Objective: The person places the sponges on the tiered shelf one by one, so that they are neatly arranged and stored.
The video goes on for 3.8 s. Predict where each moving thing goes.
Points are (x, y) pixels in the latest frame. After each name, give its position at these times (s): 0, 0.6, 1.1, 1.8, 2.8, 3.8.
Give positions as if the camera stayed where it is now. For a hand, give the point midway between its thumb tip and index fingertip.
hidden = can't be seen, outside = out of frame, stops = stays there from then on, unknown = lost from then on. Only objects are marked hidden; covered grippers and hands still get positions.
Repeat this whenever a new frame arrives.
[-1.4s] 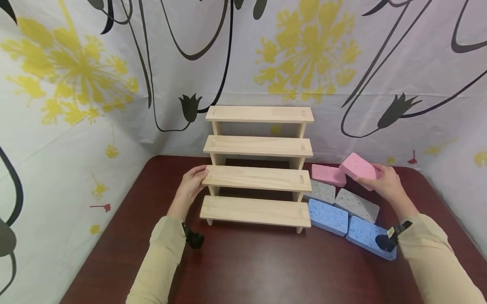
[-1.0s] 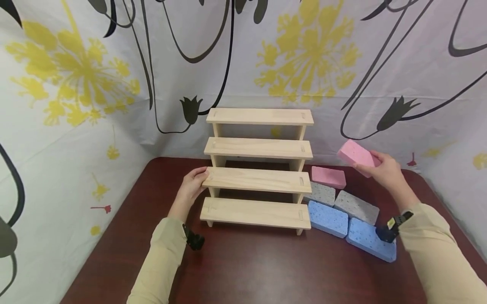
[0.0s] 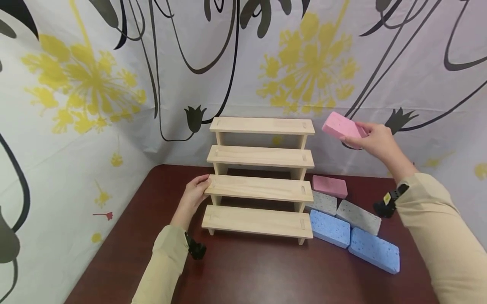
pink sponge: (342, 127) (325, 113) (299, 110) (254, 115) (238, 120) (239, 119)
right hand: (353, 130) (335, 114) (308, 111) (262, 115) (246, 122) (320, 122)

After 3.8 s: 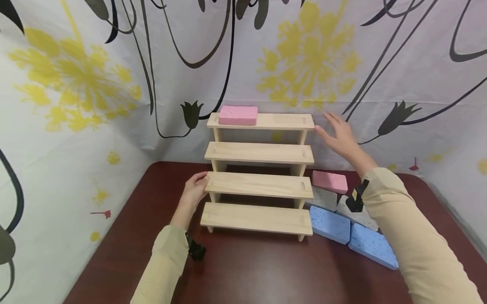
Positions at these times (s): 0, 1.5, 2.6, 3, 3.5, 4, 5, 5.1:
pink sponge: (330, 182) (326, 180) (345, 162) (345, 142) (332, 115) (308, 108) (283, 118) (283, 118)
right hand: (323, 119) (336, 181) (355, 169) (356, 150) (345, 120) (319, 110) (293, 118) (294, 117)

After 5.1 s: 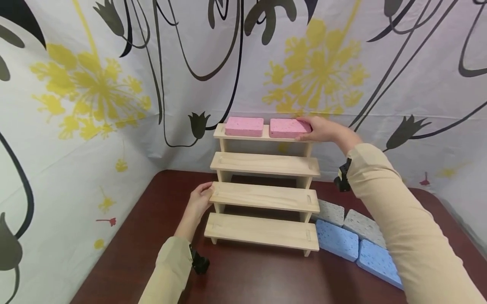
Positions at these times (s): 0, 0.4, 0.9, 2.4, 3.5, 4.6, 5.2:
gray speckled sponge: (364, 228) (364, 228) (364, 228) (365, 217) (359, 181) (321, 146) (268, 149)
right hand: (300, 128) (314, 128) (343, 163) (374, 218) (367, 182) (330, 150) (278, 152)

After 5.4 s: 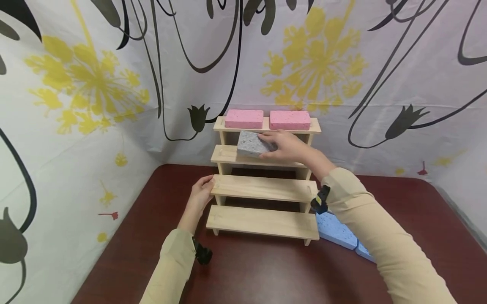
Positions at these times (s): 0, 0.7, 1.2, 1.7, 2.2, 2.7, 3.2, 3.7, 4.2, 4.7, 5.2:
gray speckled sponge: (256, 144) (242, 150) stops
gray speckled sponge: (328, 201) (328, 201) (328, 201) (328, 201) (328, 201) (328, 194) (347, 184) (348, 163) (317, 150) (294, 149) (286, 151)
right hand: (264, 145) (248, 151) (283, 148) (329, 168) (328, 197) (336, 194) (354, 184) (357, 163) (328, 153) (302, 150) (294, 153)

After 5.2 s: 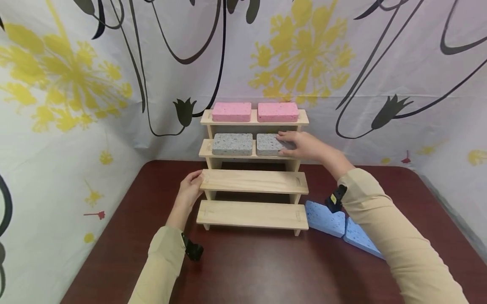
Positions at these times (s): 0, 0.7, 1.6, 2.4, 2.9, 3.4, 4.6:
blue sponge: (325, 219) (325, 219) (323, 215) (328, 189) (303, 179) (262, 175) (232, 177)
right hand: (283, 146) (322, 166) (332, 218) (336, 194) (312, 184) (274, 175) (259, 179)

